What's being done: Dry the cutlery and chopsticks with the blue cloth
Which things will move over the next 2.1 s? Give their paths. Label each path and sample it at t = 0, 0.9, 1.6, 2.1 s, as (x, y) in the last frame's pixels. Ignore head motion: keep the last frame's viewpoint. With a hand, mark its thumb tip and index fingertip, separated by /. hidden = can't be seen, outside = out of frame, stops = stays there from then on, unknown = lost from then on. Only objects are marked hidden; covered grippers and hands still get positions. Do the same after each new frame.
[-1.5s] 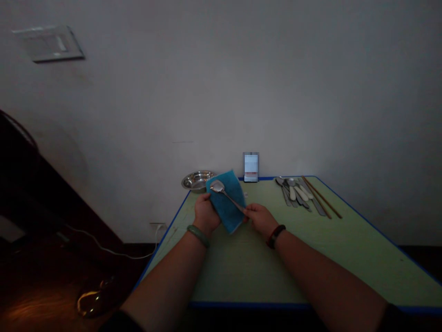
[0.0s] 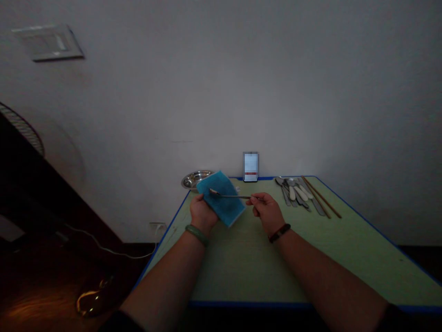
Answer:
metal spoon: (230, 196) (230, 198) (236, 197) (251, 190)
right hand: (250, 197)/(252, 198) (246, 208)/(246, 216) (251, 204)/(254, 209) (263, 196)/(268, 200)

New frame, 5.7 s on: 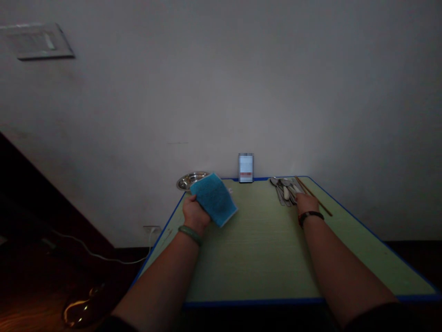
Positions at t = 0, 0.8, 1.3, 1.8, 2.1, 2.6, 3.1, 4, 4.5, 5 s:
blue cloth: (214, 199) (213, 199) (198, 194) (193, 196) (192, 196) (193, 196) (203, 200) (207, 199) (210, 200) (213, 203)
steel table knife: hidden hidden hidden hidden hidden (219, 197) (224, 199) (233, 199) (239, 193) (235, 191)
left hand: (199, 193)/(210, 185) (198, 193)/(209, 185) (180, 190)/(188, 180) (175, 191)/(182, 181) (174, 192)/(179, 181) (174, 192)/(180, 181) (186, 192)/(193, 184) (190, 192)/(200, 185) (193, 191)/(203, 186) (197, 192)/(206, 187)

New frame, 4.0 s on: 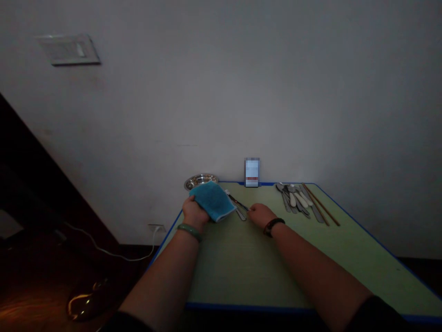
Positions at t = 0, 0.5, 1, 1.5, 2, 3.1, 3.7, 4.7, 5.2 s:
blue cloth: (213, 201) (216, 203) (218, 205) (220, 204) (224, 204) (209, 197) (206, 195) (217, 198) (224, 202)
steel table knife: (238, 203) (245, 197) (241, 195) (226, 199) (225, 198) (225, 200) (223, 196) stops
left hand: (197, 193)/(207, 187) (200, 192)/(210, 187) (203, 193)/(213, 189) (205, 194)/(218, 188) (211, 194)/(223, 187) (195, 192)/(205, 183) (191, 193)/(200, 182) (202, 193)/(213, 184) (212, 194)/(223, 186)
right hand: (249, 213)/(248, 218) (260, 204)/(260, 211) (254, 201)/(256, 207) (245, 210)/(249, 215) (243, 210)/(247, 217) (250, 207)/(255, 215) (248, 205)/(246, 203) (241, 213)/(236, 206) (240, 211)/(235, 204)

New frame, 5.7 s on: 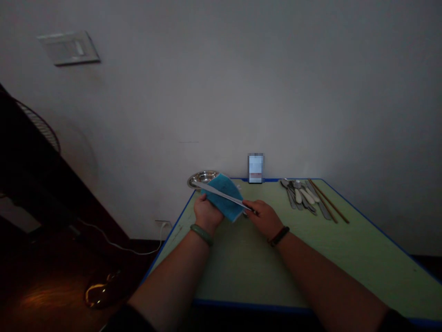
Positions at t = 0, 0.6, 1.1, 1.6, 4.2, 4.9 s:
blue cloth: (223, 196) (213, 192) (215, 194) (222, 195) stops
steel table knife: (227, 196) (225, 196) (230, 196) (237, 198) (318, 193) hidden
left hand: (209, 191)/(221, 183) (197, 190)/(206, 179) (200, 190)/(208, 180) (207, 191)/(215, 183) (205, 192)/(213, 183) (204, 192)/(212, 183)
right hand: (246, 210)/(240, 202) (249, 208)/(244, 203) (252, 208)/(255, 218) (259, 209)/(262, 217) (322, 203)/(319, 202) unknown

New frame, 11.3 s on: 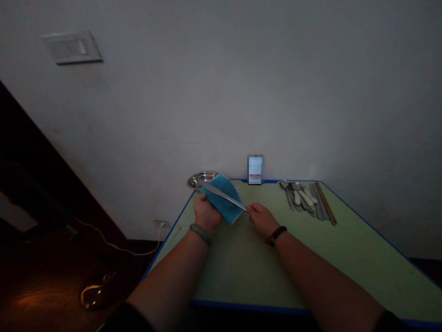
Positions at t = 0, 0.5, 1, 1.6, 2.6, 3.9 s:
blue cloth: (222, 198) (229, 200) (229, 200) (223, 198) (214, 195) (211, 194)
left hand: (209, 192)/(219, 183) (215, 193)/(226, 185) (216, 193)/(225, 183) (210, 192)/(220, 184) (199, 191)/(209, 183) (197, 191)/(206, 182)
right hand: (247, 207)/(248, 215) (244, 203)/(241, 206) (240, 207)/(236, 202) (238, 215)/(236, 209) (249, 209)/(244, 204) (252, 211)/(247, 211)

